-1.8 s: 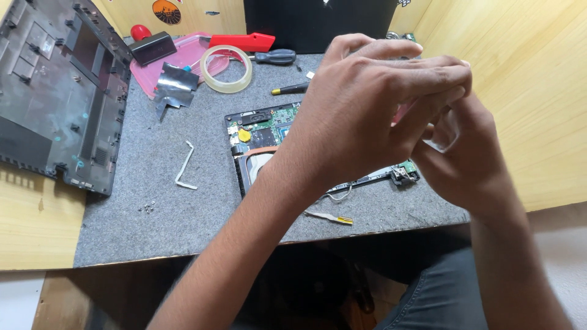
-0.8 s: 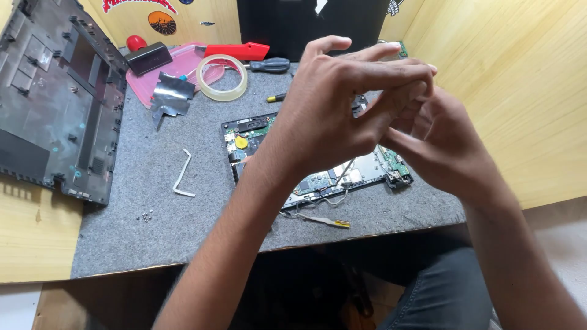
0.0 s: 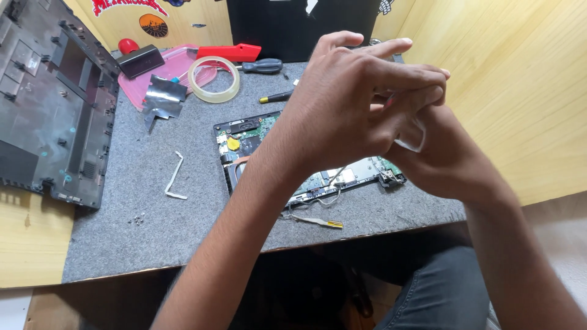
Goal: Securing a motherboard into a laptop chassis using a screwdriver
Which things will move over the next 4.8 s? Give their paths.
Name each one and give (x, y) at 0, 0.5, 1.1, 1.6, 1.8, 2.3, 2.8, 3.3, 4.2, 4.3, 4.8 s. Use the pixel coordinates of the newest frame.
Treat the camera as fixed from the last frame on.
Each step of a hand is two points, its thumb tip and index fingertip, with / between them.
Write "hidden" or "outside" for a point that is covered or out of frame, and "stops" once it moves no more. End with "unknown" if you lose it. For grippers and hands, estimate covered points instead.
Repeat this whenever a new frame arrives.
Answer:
red-handled screwdriver: (378, 124) (384, 120) (375, 115) (376, 116) (373, 121) (386, 129) (388, 128) (450, 97) (396, 128) stops
left hand: (425, 98)/(445, 89) (427, 107)/(448, 108) (423, 92)/(444, 73) (414, 97)/(438, 95) (414, 91)/(431, 93) (429, 96)/(430, 117) (434, 106)/(456, 93) (306, 152)/(300, 116) (306, 148)/(299, 114) stops
right hand: (366, 141)/(356, 97) (376, 135)/(377, 133) (375, 138)/(354, 96) (369, 136)/(394, 136) (374, 135)/(368, 110) (372, 131)/(420, 144) (378, 124)/(372, 93) (441, 79)/(438, 85) (402, 116)/(393, 122) (406, 116)/(397, 121) (407, 113)/(399, 119)

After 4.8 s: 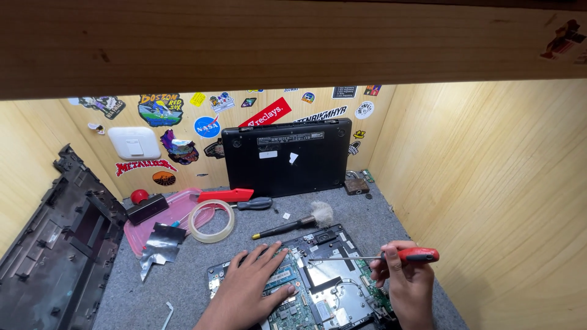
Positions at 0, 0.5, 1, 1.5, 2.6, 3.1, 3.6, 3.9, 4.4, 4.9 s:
red-handled screwdriver: (383, 257) (382, 258) (383, 258) (391, 264) outside (327, 261) (356, 240) (356, 249) (369, 262) (373, 265)
tiny metal screw: hidden hidden hidden hidden outside (221, 280) (268, 257) (268, 265) (271, 269) (273, 267)
left hand: (296, 287)/(288, 248) (293, 279)/(288, 249) (293, 278)/(286, 249) (161, 237)/(176, 228) (4, 327)/(40, 312) (198, 257)/(209, 249) (268, 266)/(265, 258) (266, 269)/(268, 264) (270, 273)/(272, 267) (268, 269)/(275, 266)
right hand: (388, 247)/(382, 250) (388, 248)/(382, 252) (388, 248)/(382, 252) (407, 262)/(400, 255) outside (335, 248)/(330, 252) (367, 227)/(357, 233) (367, 237)/(359, 240) (380, 250)/(374, 253) (383, 253)/(379, 255)

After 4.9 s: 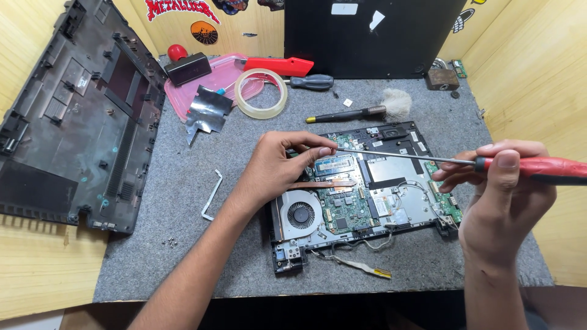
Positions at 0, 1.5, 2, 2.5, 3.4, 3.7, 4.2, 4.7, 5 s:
red-handled screwdriver: (476, 164) (472, 166) (474, 170) (466, 162) (506, 151) (472, 97) (425, 83) (420, 84) (393, 78)
tiny metal screw: (337, 148) (332, 150) (337, 161) (334, 152) (362, 152) (372, 132) (364, 130) (359, 132) (346, 140)
left hand: (329, 151)/(337, 149) (330, 146)/(334, 162) (331, 158)/(333, 169) (331, 152)/(332, 166) (329, 150)/(335, 138) (336, 172)/(338, 153) (341, 172)/(341, 150) stops
right hand: (505, 149)/(488, 154) (502, 152)/(481, 155) (493, 160)/(480, 160) (471, 162)/(475, 153) (529, 137)/(518, 140) (477, 73)/(469, 86) (417, 71)/(424, 77) (409, 72)/(419, 77) (374, 71)/(392, 70)

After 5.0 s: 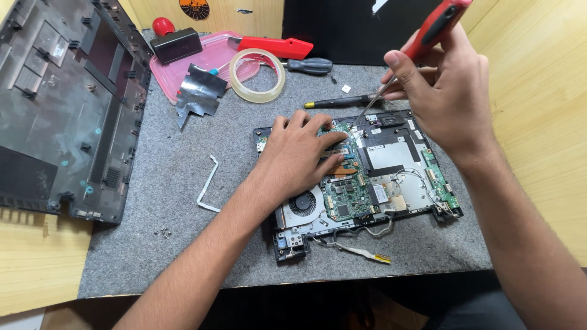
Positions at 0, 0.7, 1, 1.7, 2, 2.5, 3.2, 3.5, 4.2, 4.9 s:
red-handled screwdriver: (406, 60) (394, 69) (410, 68) (440, 62) (439, 68) (453, 70) (443, 74) (441, 77) (435, 77) (459, 80)
tiny metal screw: (354, 124) hidden hidden (336, 124) (334, 126) (335, 128) (334, 130) (333, 132) (333, 132) (337, 129)
left hand: (343, 157)/(343, 136) (349, 154)/(343, 125) (349, 153)/(347, 122) (336, 131)/(336, 124) (334, 129)/(332, 131) (334, 132)/(335, 131) (332, 136)/(334, 134) (331, 135)/(333, 134) (332, 134)/(334, 133) (336, 132)/(336, 134)
right hand: (387, 52)/(406, 52) (376, 64)/(395, 59) (393, 60)/(408, 59) (453, 39)/(450, 48) (454, 43)/(449, 51) (463, 50)/(465, 48) (450, 54)/(453, 58) (446, 60)/(450, 60) (438, 63)/(445, 60) (466, 62)/(445, 73)

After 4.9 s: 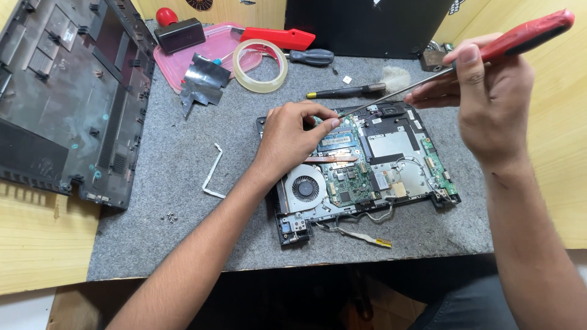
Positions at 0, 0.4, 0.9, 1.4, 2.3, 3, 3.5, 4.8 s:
red-handled screwdriver: (458, 67) (461, 61) (459, 64) (469, 58) (430, 57) (435, 59) (437, 58) (419, 56)
tiny metal screw: (339, 117) (341, 116) (340, 119) (353, 108) (362, 108) stops
left hand: (338, 121)/(338, 123) (339, 120)/(340, 120) (339, 122)/(340, 123) (344, 131)/(338, 91) (350, 145)/(345, 124) (351, 144)/(343, 116) (351, 144)/(346, 120) (346, 121)/(346, 95)
right hand: (465, 49)/(444, 61) (474, 38)/(453, 51) (462, 48)/(453, 57) (481, 36)/(466, 47) (429, 35)/(427, 52) (437, 35)/(431, 55) (439, 35)/(433, 54) (406, 38)/(415, 49)

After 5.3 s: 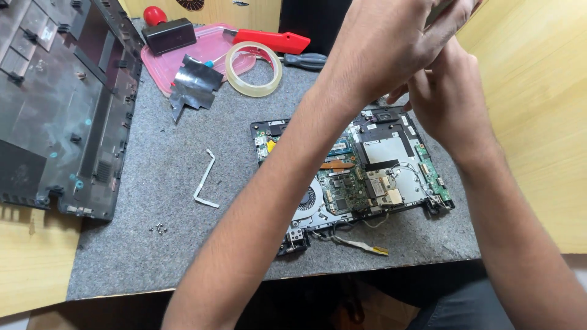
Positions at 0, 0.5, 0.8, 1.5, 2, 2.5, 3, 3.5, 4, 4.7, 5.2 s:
red-handled screwdriver: (417, 60) (403, 65) (404, 62) (407, 55) (492, 17) (509, 16) (524, 16) (527, 17) (523, 21) (504, 31) (469, 47)
tiny metal screw: hidden hidden hidden hidden (355, 93) (377, 86) (373, 85) (373, 86) (369, 87) (366, 93) (359, 97)
right hand: (413, 55)/(402, 70) (399, 47)/(400, 63) (414, 42)/(441, 70) (415, 28)/(427, 13) outside outside outside/(541, 4) outside/(543, 8) outside/(536, 12) outside (484, 24)/(516, 11)

